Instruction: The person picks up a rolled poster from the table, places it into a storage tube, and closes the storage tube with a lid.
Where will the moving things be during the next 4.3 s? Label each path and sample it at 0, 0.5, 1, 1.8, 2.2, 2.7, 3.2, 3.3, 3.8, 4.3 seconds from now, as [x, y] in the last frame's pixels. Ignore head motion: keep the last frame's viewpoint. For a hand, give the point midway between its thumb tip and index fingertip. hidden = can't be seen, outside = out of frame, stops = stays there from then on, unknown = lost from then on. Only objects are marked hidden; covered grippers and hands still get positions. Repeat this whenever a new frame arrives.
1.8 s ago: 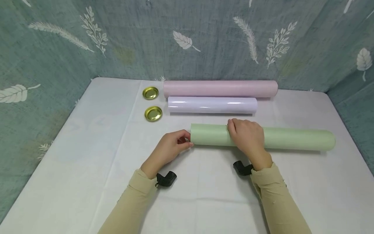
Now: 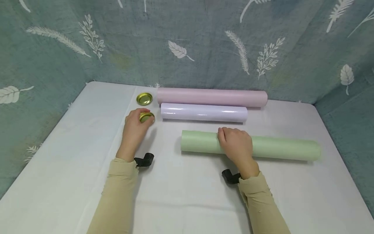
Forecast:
gold metal lid: [146, 118] [152, 120] [158, 123] [158, 127] [164, 129] [174, 133] [180, 139] [180, 139] [179, 136] [176, 137]
left hand: [146, 114] [151, 118] [154, 129] [153, 124] [162, 127] [171, 128] [175, 133] [175, 133] [174, 132] [171, 132]
right hand: [218, 136] [209, 135] [206, 135] [205, 139] stops

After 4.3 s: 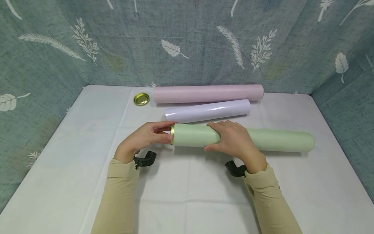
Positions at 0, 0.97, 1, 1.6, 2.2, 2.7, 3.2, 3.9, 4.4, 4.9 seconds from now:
green storage tube: [247, 137] [245, 138] [245, 138] [246, 137] [249, 136] [250, 135] [251, 137] [259, 139] stops
gold metal lid: [172, 135] [174, 134] [174, 134] [176, 135] [180, 135] [181, 134] [182, 136] [190, 141] [192, 141] [192, 145]
left hand: [167, 131] [170, 131] [170, 131] [172, 132] [176, 132] [178, 130] [181, 133] [190, 138] [193, 138] [184, 133]

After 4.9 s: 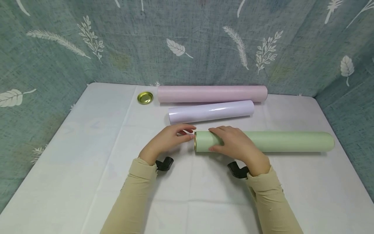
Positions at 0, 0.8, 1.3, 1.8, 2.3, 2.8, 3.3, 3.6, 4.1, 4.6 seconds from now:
rolled white poster: [212, 112] [212, 112] [212, 112] [212, 112] [210, 114] [212, 115] [214, 117] [214, 119] [211, 123] [208, 122]
pink storage tube: [213, 94] [213, 94] [213, 94] [213, 94] [213, 94] [213, 94] [213, 96] [214, 100] [215, 106] [217, 100]
left hand: [188, 132] [184, 132] [175, 121] [165, 112] [164, 113] [168, 116] [170, 119] [171, 123] [165, 122] [164, 119]
right hand: [202, 139] [204, 133] [202, 132] [200, 118] [193, 99] [191, 90] [191, 91] [192, 97] [191, 105] [196, 100]

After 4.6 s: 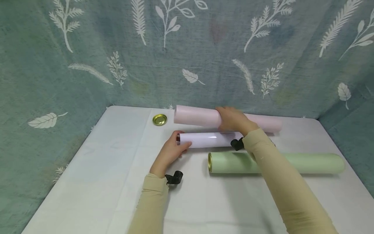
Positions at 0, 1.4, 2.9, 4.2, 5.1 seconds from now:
rolled white poster: [221, 140] [209, 131] [192, 132] [179, 125] [155, 122]
pink storage tube: [228, 120] [246, 119] [254, 126] [255, 125] [260, 126]
left hand: [181, 137] [163, 124] [150, 121] [152, 121] [130, 121]
right hand: [209, 120] [234, 120] [235, 125] [238, 124] [241, 125]

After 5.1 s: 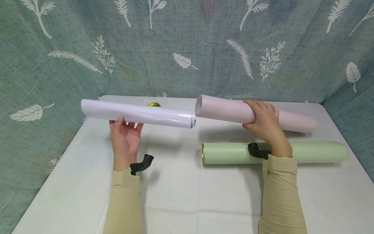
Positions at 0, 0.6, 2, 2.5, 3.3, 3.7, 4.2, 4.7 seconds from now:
rolled white poster: [138, 114] [142, 111] [143, 112] [146, 112] [157, 114] [164, 114] [167, 115] [169, 114]
left hand: [115, 113] [118, 112] [124, 111] [128, 112] [132, 111] [139, 110] stops
right hand: [235, 114] [233, 117] [231, 119] stops

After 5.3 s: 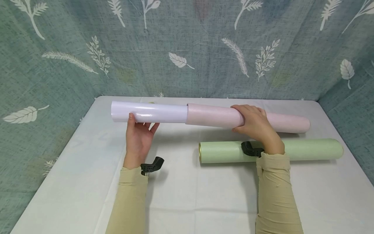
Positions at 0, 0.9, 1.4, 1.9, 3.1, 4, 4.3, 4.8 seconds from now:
rolled white poster: [165, 113] [166, 113] [167, 114] [169, 114] [177, 114] [179, 114] [182, 114] [184, 115]
left hand: [130, 111] [113, 112] [113, 112] [115, 112] [123, 110] [124, 111] [126, 110] [131, 110]

